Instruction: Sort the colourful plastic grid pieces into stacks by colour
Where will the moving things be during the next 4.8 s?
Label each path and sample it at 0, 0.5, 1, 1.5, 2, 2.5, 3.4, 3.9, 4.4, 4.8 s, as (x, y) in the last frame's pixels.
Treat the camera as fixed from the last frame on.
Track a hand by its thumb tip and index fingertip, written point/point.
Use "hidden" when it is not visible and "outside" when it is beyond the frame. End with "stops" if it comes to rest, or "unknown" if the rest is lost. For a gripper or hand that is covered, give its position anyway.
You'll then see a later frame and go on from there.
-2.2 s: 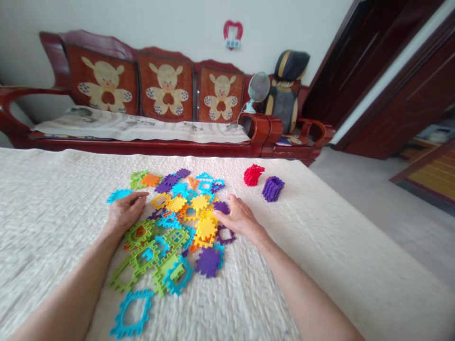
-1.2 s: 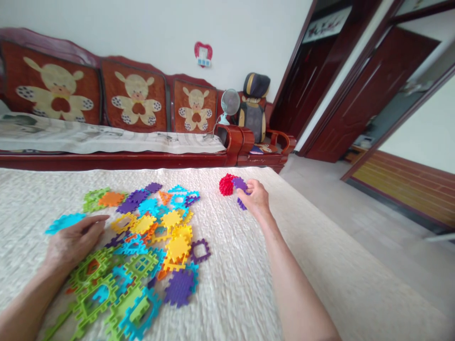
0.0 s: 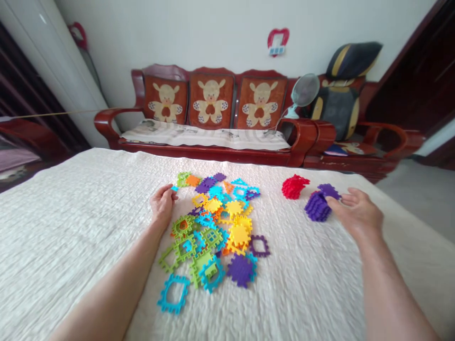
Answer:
solid purple grid tile: (328, 191) (292, 186) (338, 191) (327, 197) stops
right hand: (327, 196)/(342, 190) (294, 194)/(304, 181) (334, 196)/(350, 190) (329, 199)/(341, 191) (334, 196)/(347, 189) (391, 195)/(389, 187) (371, 194)/(367, 190) (364, 197)/(359, 193) (371, 199)/(367, 196) (282, 192)/(278, 189)

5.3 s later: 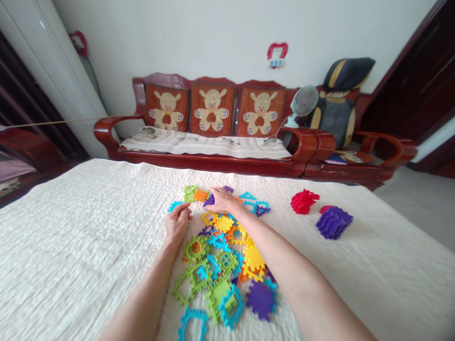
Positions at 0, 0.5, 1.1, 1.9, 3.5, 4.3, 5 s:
solid purple grid tile: (209, 201) (208, 205) (226, 177) (226, 188) (247, 223) (257, 222) (265, 226)
solid purple grid tile: hidden hidden hidden hidden (246, 225) (254, 221) (253, 219)
solid purple grid tile: (227, 189) (227, 189) (227, 189) (225, 191) (247, 227) hidden hidden
left hand: (187, 209)/(190, 205) (186, 209)/(190, 205) (187, 209)/(190, 205) (187, 209)/(190, 205) (205, 218)/(203, 215) stops
right hand: (208, 208)/(207, 191) (209, 212)/(209, 205) (222, 183)/(224, 179) (227, 198)/(223, 190) (250, 230)/(245, 215) (262, 217)/(258, 210) (268, 234)/(262, 220)

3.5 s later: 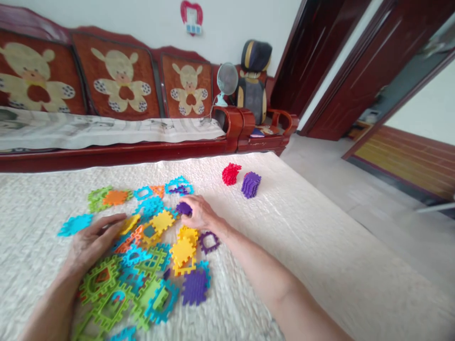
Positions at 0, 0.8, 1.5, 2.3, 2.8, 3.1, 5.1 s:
solid purple grid tile: (183, 207) (193, 203) (201, 205) (217, 205) (218, 201) (222, 196) (225, 200)
solid purple grid tile: (184, 209) (192, 203) stops
right hand: (187, 213)/(180, 201) (196, 197)/(193, 192) (204, 211)/(197, 200) (214, 212)/(221, 197) (219, 210)/(220, 197) (224, 205)/(225, 191) (225, 206)/(225, 199)

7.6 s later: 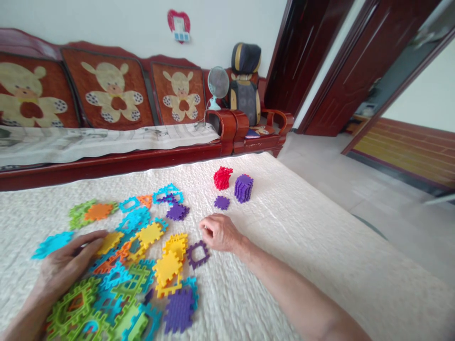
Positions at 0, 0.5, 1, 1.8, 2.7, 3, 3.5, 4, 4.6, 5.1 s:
solid purple grid tile: (245, 181) (245, 181) (245, 181) (245, 181) (245, 182) (242, 177) (226, 201) stops
right hand: (208, 226)/(204, 229) (215, 210)/(214, 198) (222, 211)/(215, 202) (219, 206)/(217, 197) (243, 185)/(247, 176) (238, 187)/(243, 175) (224, 206)/(226, 199) stops

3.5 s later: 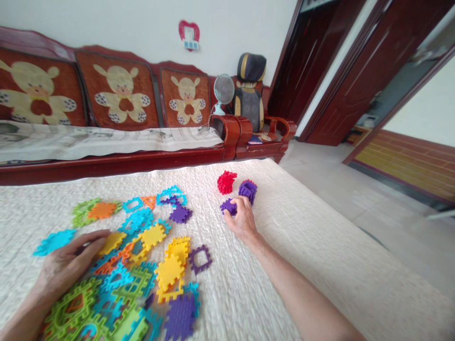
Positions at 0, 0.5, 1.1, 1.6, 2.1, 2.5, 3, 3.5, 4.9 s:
solid purple grid tile: (181, 214) (181, 214) (181, 214) (181, 214) (181, 214) (181, 214) (180, 214) (224, 206) (231, 206)
right hand: (227, 211)/(229, 204) (225, 213)/(229, 208) (225, 214)/(229, 208) (225, 211)/(230, 207) (230, 210)/(230, 205) (213, 217)/(208, 211) (179, 222)/(180, 210) (222, 213)/(226, 203) (229, 212)/(232, 202)

